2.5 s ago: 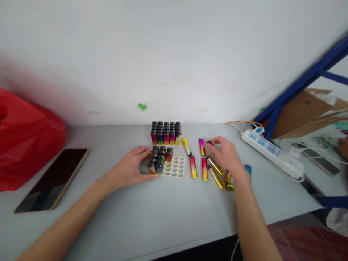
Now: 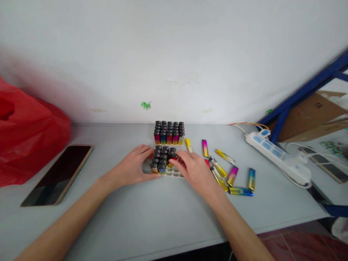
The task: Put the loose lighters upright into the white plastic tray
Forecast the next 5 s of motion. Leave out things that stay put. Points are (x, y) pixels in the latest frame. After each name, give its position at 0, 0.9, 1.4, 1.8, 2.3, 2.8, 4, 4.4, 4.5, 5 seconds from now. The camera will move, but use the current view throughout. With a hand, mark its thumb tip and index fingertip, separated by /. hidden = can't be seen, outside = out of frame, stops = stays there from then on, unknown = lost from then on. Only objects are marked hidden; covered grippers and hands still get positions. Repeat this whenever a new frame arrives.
white plastic lighter tray: (169, 167) (171, 166) (170, 166) (171, 164) (171, 165) (171, 164) (168, 164) (171, 162) (171, 162) (171, 159)
silver and gold lighter: (226, 157) (226, 157) (226, 138) (191, 147) (193, 154) (191, 155) (175, 163) (173, 158) stops
blue and gold lighter: (252, 179) (252, 179) (252, 179) (252, 179) (252, 179) (252, 179) (252, 179) (252, 179) (252, 179) (223, 153)
left hand: (161, 176)/(157, 159) (162, 175)/(156, 159) (162, 175)/(155, 160) (164, 174)/(154, 161) (163, 173)/(155, 160) (163, 173)/(154, 161) (163, 172)/(154, 161) (164, 171)/(152, 159) stops
right hand: (171, 161)/(175, 163) (227, 157)/(228, 155) (231, 132)/(227, 130) (184, 140)/(188, 153) (184, 148)/(194, 161) (181, 151)/(187, 160) (170, 163)/(181, 170) (253, 160)/(258, 162) (254, 167)/(261, 166) (217, 145)/(214, 145)

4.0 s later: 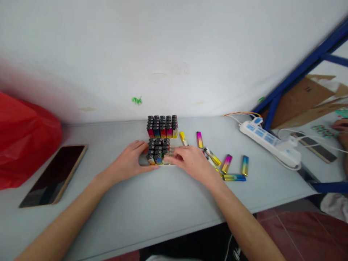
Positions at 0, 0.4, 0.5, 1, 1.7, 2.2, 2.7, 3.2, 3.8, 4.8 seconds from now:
white plastic lighter tray: (164, 157) (166, 156) (167, 156) (167, 153) (166, 151) (165, 150) (166, 151) (166, 151) (166, 150) (164, 157)
blue and gold lighter: (245, 165) (245, 165) (245, 165) (214, 142) (187, 149) (187, 150) (175, 155) (169, 152) (161, 159) (161, 159)
right hand: (164, 156)/(177, 162) (245, 148)/(251, 149) (247, 154)/(254, 152) (208, 135)/(206, 136) (178, 146)/(186, 155) (177, 147)/(182, 155) (171, 152)/(178, 160) (169, 157)/(173, 159) (186, 139)/(189, 146) unknown

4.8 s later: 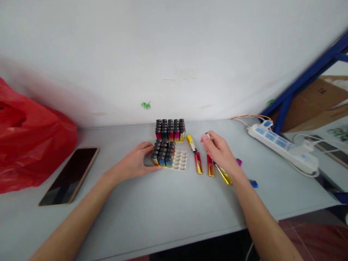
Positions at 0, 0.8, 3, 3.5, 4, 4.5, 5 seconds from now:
silver and gold lighter: hidden (197, 150) (179, 147) stops
magenta and gold lighter: (207, 143) (207, 143) (206, 136) (203, 139) (197, 152) (197, 152) (192, 152)

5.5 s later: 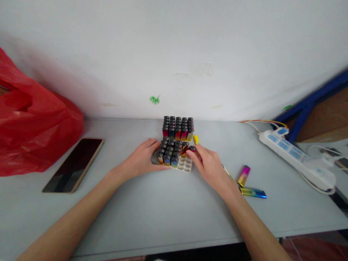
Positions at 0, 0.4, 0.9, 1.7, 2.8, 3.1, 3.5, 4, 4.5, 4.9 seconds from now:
magenta and gold lighter: (244, 175) (244, 175) (244, 175) (245, 175) (216, 160) (220, 149) (203, 136) (206, 151) (202, 153) (201, 149)
red and gold lighter: (217, 169) (217, 169) (217, 169) (217, 169) (204, 165) stops
silver and gold lighter: (231, 178) (231, 178) (231, 178) (231, 178) (212, 173) (216, 177) stops
blue and gold lighter: (253, 193) (253, 193) (253, 193) (247, 190) (227, 174) (231, 175) stops
red and gold lighter: (205, 165) (205, 165) (205, 165) (205, 165) (197, 164) stops
right hand: (186, 153)/(191, 158) (185, 152)/(190, 154) (188, 150)/(193, 155) (234, 186)/(240, 165) (212, 165)/(216, 150) (221, 146)/(224, 139) (199, 128)/(197, 135) (196, 146)/(203, 157) (193, 149)/(198, 157) (193, 146)/(195, 153)

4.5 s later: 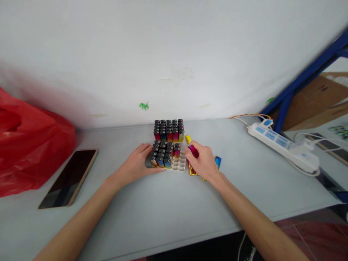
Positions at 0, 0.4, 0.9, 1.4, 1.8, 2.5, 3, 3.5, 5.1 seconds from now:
magenta and gold lighter: (194, 152) (192, 149) (181, 155) (177, 155) (177, 155) (177, 155) (177, 155) (177, 155) hidden
red and gold lighter: (195, 165) (195, 165) (195, 165) (195, 165) (195, 165) (197, 162) (199, 146) (195, 148) (178, 156)
right hand: (185, 149)/(191, 156) (184, 146)/(188, 153) (179, 155)/(185, 160) (196, 139)/(197, 146) (191, 145)/(194, 146) (194, 157)/(198, 154) (201, 137)/(200, 135) (191, 139)/(192, 143) (181, 155)/(184, 157)

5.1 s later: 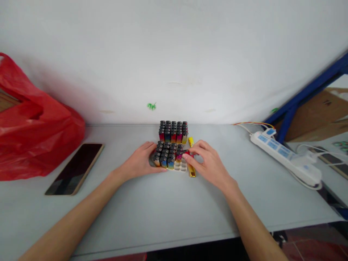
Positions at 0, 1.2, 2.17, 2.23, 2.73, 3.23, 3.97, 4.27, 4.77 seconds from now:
silver and gold lighter: (207, 170) (207, 170) (207, 170) (207, 170) (206, 156) (206, 139) (210, 148) (202, 151) (185, 160)
blue and gold lighter: (216, 173) (216, 173) (218, 159) (217, 158) hidden hidden (221, 161) stops
right hand: (184, 155)/(186, 157) (216, 137)/(216, 142) (215, 160)/(215, 153) (215, 159)/(217, 154) (203, 156)/(205, 156) (198, 139)/(199, 147) (193, 147)/(204, 160) (190, 152)/(194, 160) (184, 161)/(183, 163)

